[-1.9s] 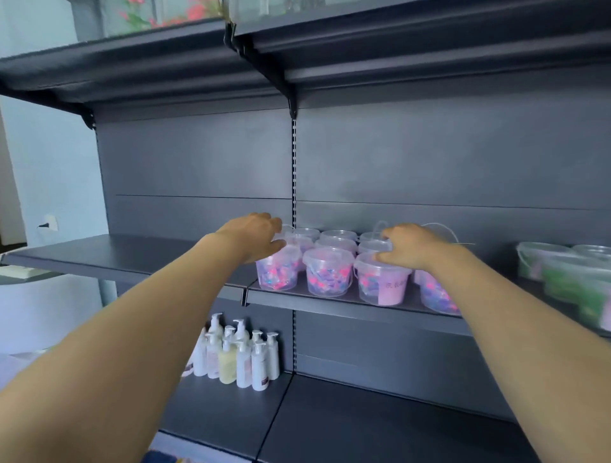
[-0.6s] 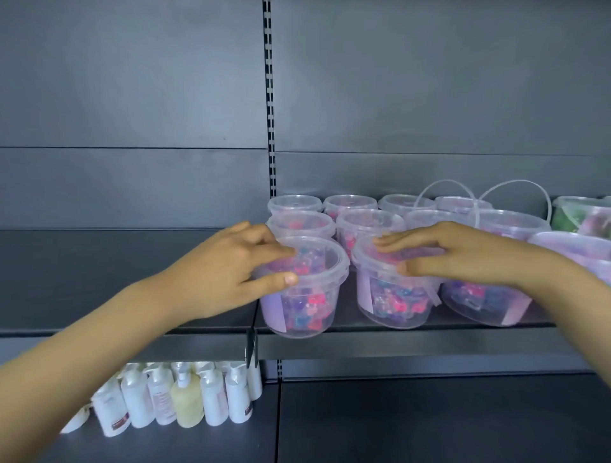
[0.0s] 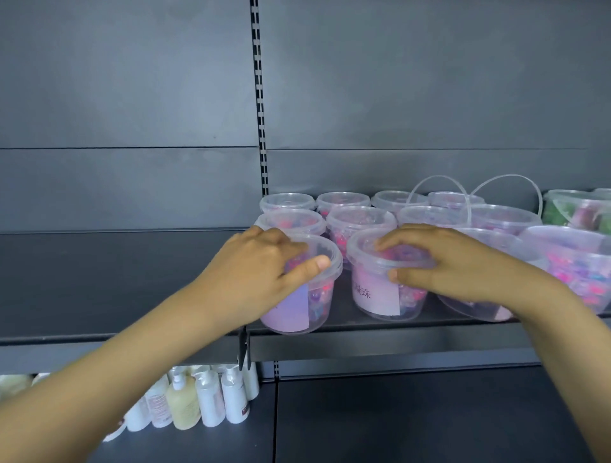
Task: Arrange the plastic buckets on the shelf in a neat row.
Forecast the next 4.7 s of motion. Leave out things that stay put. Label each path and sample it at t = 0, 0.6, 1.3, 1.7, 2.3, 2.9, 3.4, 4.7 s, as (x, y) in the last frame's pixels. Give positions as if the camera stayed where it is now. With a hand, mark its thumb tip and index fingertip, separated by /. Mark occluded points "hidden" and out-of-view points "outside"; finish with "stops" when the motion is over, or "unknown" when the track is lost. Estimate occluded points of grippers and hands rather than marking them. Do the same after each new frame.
clear bucket of pink laundry pods: (299, 285) (295, 286) (291, 283) (292, 284) (287, 279) stops
clear bucket of pink laundry pods: (492, 291) (492, 291) (492, 291) (492, 291) (492, 291) (492, 291) (492, 291) (484, 281)
left hand: (325, 270)/(319, 248) (326, 260)/(324, 250) (305, 282)/(316, 249) (315, 284)/(318, 248) (305, 269)/(295, 247) (534, 268)/(480, 232) (601, 274)/(534, 250) (539, 268)/(498, 245)
right hand: (380, 268)/(370, 249) (373, 269)/(360, 246) (378, 279)/(355, 251) (373, 275)/(357, 251) (414, 289)/(406, 259) outside outside (574, 263)/(544, 245)

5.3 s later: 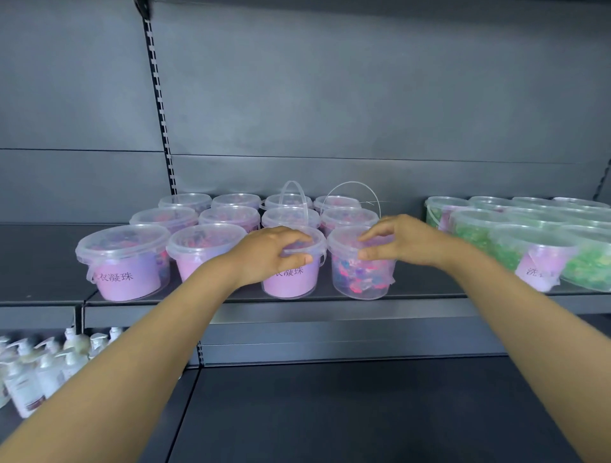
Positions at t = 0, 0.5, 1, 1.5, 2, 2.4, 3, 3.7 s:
left hand: (310, 256)/(313, 235) (308, 257)/(312, 237) (309, 256)/(312, 236) (314, 253)/(312, 233) (284, 259)/(273, 243) (124, 379)/(134, 331) outside (153, 199)/(161, 192)
right hand: (352, 254)/(354, 244) (345, 254)/(353, 243) (350, 252)/(353, 239) (354, 256)/(353, 240) (359, 267)/(357, 244) (294, 382)/(312, 336) (134, 238)/(158, 204) (211, 206)/(218, 194)

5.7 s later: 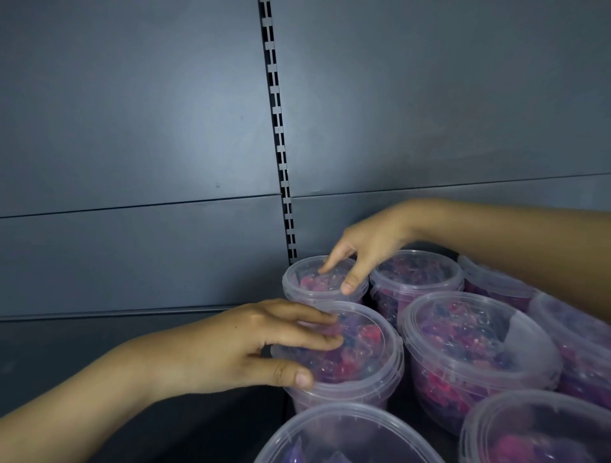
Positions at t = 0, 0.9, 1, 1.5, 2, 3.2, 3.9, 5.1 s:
clear bucket of pink laundry pods: (339, 358) (340, 357) (339, 357) (339, 357) (338, 359) (338, 360) (325, 361) (325, 361)
clear bucket of pink laundry pods: (475, 353) (475, 353) (475, 353) (475, 353) (475, 353) (475, 353) (475, 353) (462, 356)
left hand: (323, 384)/(361, 341) (323, 380)/(351, 324) (322, 380)/(352, 325) (315, 382)/(345, 321) (319, 384)/(353, 328) (318, 382)/(351, 328) (331, 339)/(339, 283) (426, 289)/(441, 271)
right hand: (340, 293)/(321, 278) (332, 293)/(317, 271) (339, 297)/(322, 272) (325, 289)/(319, 268) (308, 277)/(331, 275) (330, 298)/(320, 276) (333, 293)/(326, 274) (452, 356)/(439, 323)

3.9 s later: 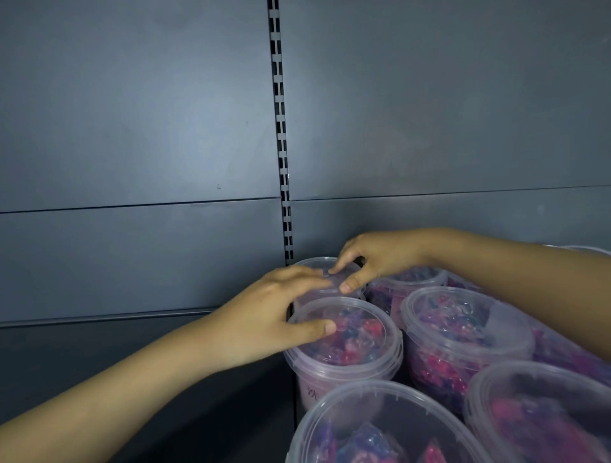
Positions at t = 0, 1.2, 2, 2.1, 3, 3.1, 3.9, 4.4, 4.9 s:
clear bucket of pink laundry pods: (463, 339) (454, 340) (459, 346) (459, 347) (457, 345) (456, 345) (487, 345) stops
clear bucket of pink laundry pods: (406, 285) (404, 283) (405, 284) (405, 284) (404, 283) (404, 284) (398, 266) stops
left hand: (345, 329)/(345, 279) (416, 285)/(427, 270) (392, 291)/(421, 275) (393, 292)/(422, 277) (393, 292)/(419, 276) (394, 291)/(415, 278) (562, 343)/(501, 293) outside outside/(605, 261)
right hand: (334, 291)/(323, 274) (449, 339)/(432, 313) (451, 343)/(448, 312) (435, 341)/(447, 318) (442, 339)/(449, 302) (450, 340)/(453, 305) outside outside outside

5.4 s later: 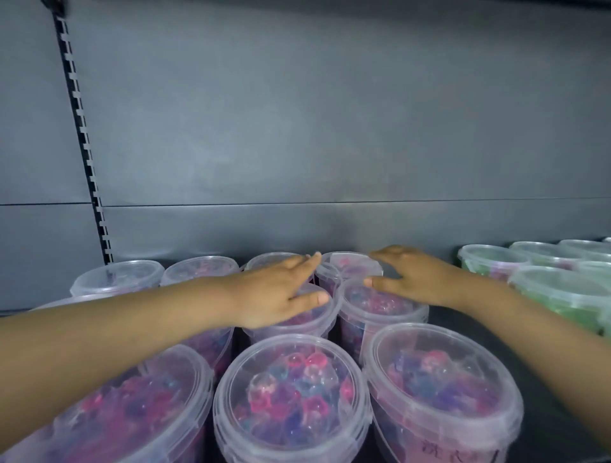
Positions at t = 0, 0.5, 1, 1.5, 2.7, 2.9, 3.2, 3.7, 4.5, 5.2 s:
clear bucket of pink laundry pods: (382, 310) (381, 310) (383, 309) (382, 310) (375, 313) (377, 313) (374, 313) (368, 312) (374, 306) (374, 306)
left hand: (325, 300)/(323, 253) (315, 334)/(328, 293) (314, 312)/(322, 301) (319, 322)/(335, 310) (336, 316)/(329, 284) (323, 323)/(333, 288) (315, 326)/(331, 296) (307, 376)/(311, 307) (316, 392)/(311, 315) (324, 368)/(311, 310)
right hand: (362, 282)/(362, 252) (378, 318)/(354, 286) (375, 314)/(356, 293) (363, 317)/(350, 293) (357, 300)/(352, 292) (363, 304)/(352, 293) (363, 313)/(347, 294) (344, 312)/(340, 298) (374, 335)/(356, 296) (375, 353)/(358, 313)

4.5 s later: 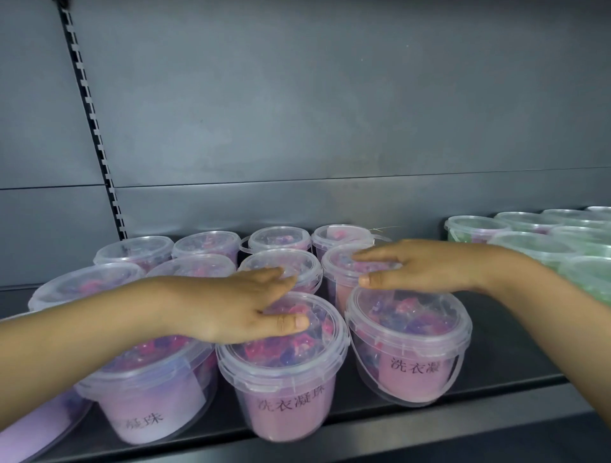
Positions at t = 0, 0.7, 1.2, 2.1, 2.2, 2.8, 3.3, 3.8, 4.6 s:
left hand: (305, 321)/(303, 271) (313, 308)/(303, 267) (285, 228)/(280, 224) (293, 241)/(309, 233) (292, 243)/(308, 233) (310, 243)/(309, 238) (299, 240)/(310, 233) (283, 251)/(307, 237) (288, 241)/(301, 237)
right hand: (355, 282)/(343, 255) (356, 297)/(345, 270) (348, 229)/(346, 233) (324, 239)/(329, 236) (320, 238)/(331, 239) (329, 241)/(325, 230) (328, 241)/(330, 236) (310, 238)/(345, 244) (311, 234)/(343, 240)

